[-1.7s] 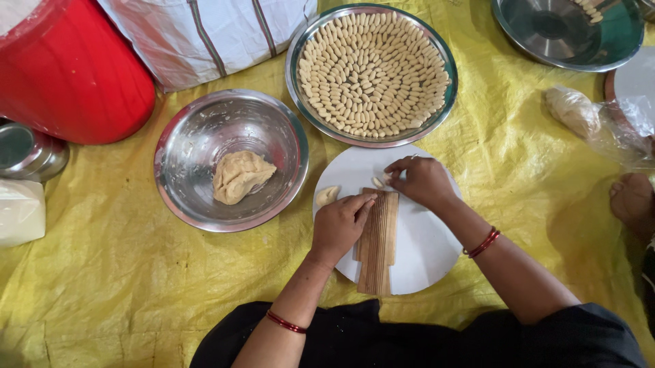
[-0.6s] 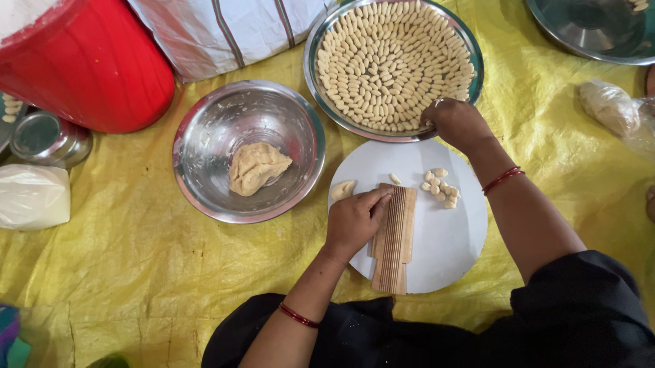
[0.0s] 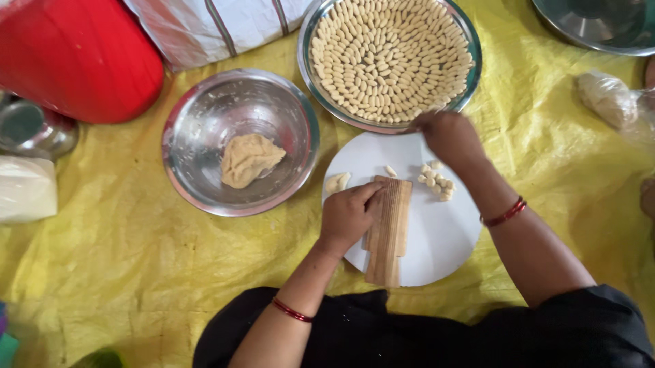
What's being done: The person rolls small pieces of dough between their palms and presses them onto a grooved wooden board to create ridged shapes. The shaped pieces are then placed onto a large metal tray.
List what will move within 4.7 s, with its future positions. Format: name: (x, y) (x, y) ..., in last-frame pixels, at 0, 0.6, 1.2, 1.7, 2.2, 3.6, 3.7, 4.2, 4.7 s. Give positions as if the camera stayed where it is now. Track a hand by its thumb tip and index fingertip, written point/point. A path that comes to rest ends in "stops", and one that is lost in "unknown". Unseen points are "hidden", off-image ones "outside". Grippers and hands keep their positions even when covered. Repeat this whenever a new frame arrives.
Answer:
ridged dough piece: (391, 171) (391, 171) (391, 171) (391, 171) (391, 171) (423, 116) (422, 116) hidden hidden
left hand: (381, 192)/(382, 184) (387, 193)/(388, 186) (384, 194)/(385, 186) (384, 193)/(385, 186) (385, 192)/(386, 184) (387, 192)/(390, 183) (387, 191)/(390, 182) (386, 191)/(388, 183) (415, 223)/(417, 209)
right hand: (423, 126)/(415, 126) (416, 118)/(420, 110) (430, 114)/(417, 111) (428, 112)/(425, 111) (423, 114)/(421, 113) (428, 113)/(425, 111) (429, 114)/(424, 113) (435, 112)/(418, 112) (452, 235)/(450, 229)

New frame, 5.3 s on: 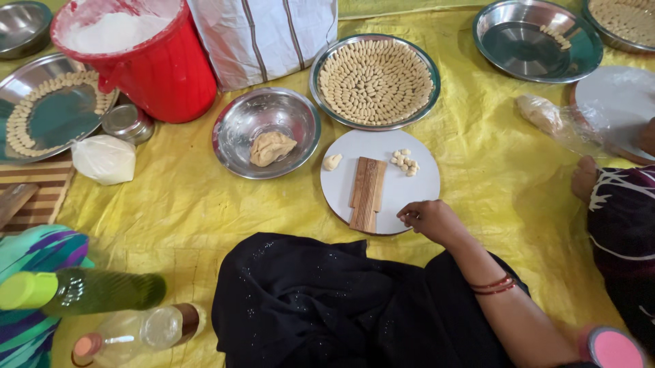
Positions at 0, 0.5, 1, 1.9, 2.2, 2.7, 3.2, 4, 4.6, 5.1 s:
small dough piece: hidden hidden hidden (429, 160) (390, 161) hidden hidden hidden (357, 191) (391, 172)
left hand: (345, 264)/(351, 266) (288, 297)/(300, 298) (278, 274)/(294, 279) (384, 268)/(396, 285) (344, 157)/(365, 155) (371, 162)/(379, 149) (356, 154)/(369, 136) (366, 149)/(399, 164) (332, 155)/(374, 152) (378, 208)/(374, 181)
right hand: (404, 219)/(401, 217) (415, 218)/(418, 219) (420, 174)/(427, 158) (431, 161)/(431, 154) (399, 160)/(397, 151) (355, 181)/(350, 135) (339, 193)/(346, 140) (361, 181)/(356, 142) (363, 193)/(362, 178) (393, 177)/(396, 172)

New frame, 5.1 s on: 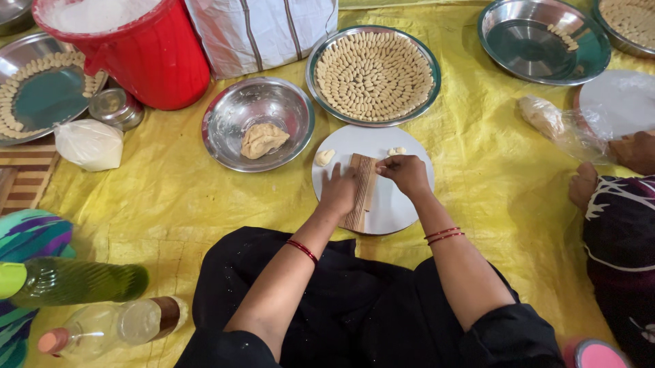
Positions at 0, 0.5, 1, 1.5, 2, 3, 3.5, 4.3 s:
small dough piece: (376, 167) (360, 175) (362, 163) (364, 150) (364, 150) hidden hidden hidden
left hand: (361, 204)/(358, 175) (350, 197)/(353, 173) (347, 206)/(353, 169) (349, 211)/(350, 171) (355, 209)/(350, 172) (353, 133)/(376, 121) (341, 130)/(377, 119) (327, 129)/(373, 126)
right hand: (377, 172)/(381, 167) (357, 179)/(362, 169) (361, 164)/(368, 147) (368, 157)/(375, 146) (411, 154)/(398, 146) (340, 159)/(326, 109) (306, 175)/(307, 115) (344, 145)/(335, 128)

